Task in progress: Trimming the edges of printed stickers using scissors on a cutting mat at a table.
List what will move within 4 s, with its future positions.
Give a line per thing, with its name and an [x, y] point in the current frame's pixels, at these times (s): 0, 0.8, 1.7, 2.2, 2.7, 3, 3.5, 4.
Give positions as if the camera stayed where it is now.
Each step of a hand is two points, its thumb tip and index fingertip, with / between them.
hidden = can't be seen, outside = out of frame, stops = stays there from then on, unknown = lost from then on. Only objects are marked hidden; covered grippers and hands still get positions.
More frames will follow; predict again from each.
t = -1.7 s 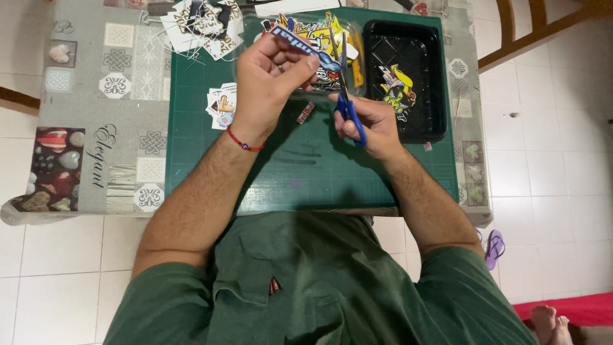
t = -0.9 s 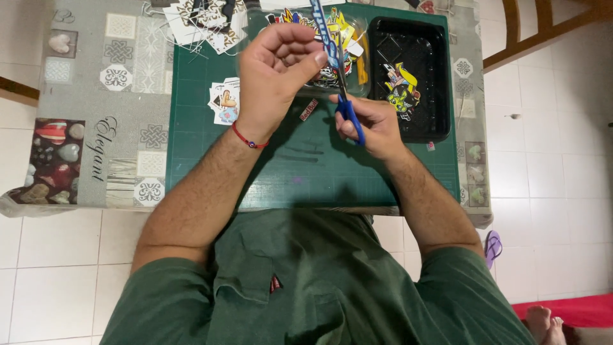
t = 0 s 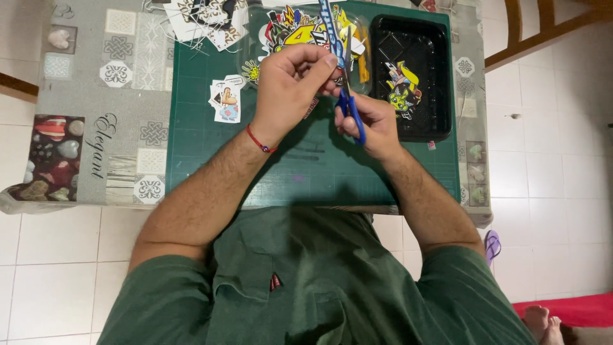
long blue lettered sticker: [331, 32] [337, 33] [349, 39] [344, 41] [341, 40] stops
right hand: [345, 122]/[336, 92] [342, 122]/[333, 95] [348, 125]/[334, 119] [348, 123]/[335, 116] [348, 122]/[335, 120] [348, 121]/[335, 119] [345, 121]/[335, 118] [343, 121]/[333, 96]

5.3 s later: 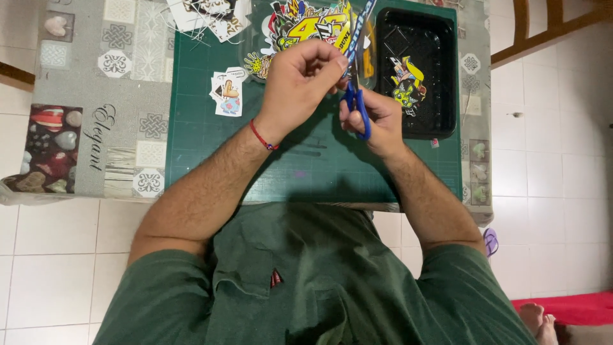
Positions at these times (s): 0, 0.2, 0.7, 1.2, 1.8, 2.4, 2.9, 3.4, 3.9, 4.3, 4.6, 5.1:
blue-handled scissors: [353, 84] [353, 84] [352, 84] [350, 85] [354, 86] [353, 87] [352, 87] [347, 92] stops
long blue lettered sticker: [358, 34] [362, 29] [369, 33] [370, 37] [367, 39] [356, 40] [354, 40] [341, 48] stops
left hand: [346, 61]/[344, 68] [343, 58]/[342, 66] [338, 53]/[338, 59] [338, 51]/[339, 54] [345, 61]/[343, 70] [349, 66]/[346, 74] [347, 65]/[345, 72] [337, 51]/[335, 55] [332, 48]/[331, 55] stops
right hand: [351, 115]/[338, 97] [350, 115]/[339, 91] [349, 115]/[339, 87] [346, 118]/[338, 91] [352, 119]/[339, 114] [352, 117]/[340, 116] [349, 116]/[340, 117] [345, 122]/[331, 99] [341, 120]/[331, 94] [338, 119]/[331, 93] stops

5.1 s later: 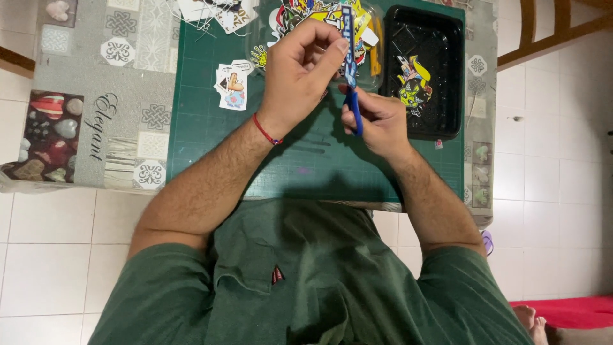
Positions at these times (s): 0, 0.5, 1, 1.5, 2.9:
blue-handled scissors: [351, 90] [347, 94] [349, 95] [348, 95] [369, 91]
long blue lettered sticker: [349, 45] [339, 56] [342, 59] [342, 59] [333, 52]
left hand: [344, 42]/[340, 50] [334, 31]/[332, 40] [336, 35]/[336, 42] [337, 36]/[335, 44] [328, 24]/[328, 33]
right hand: [341, 114]/[340, 87] [339, 118]/[338, 91] [340, 116]/[339, 88] [339, 115]/[339, 89] [363, 128]/[349, 94]

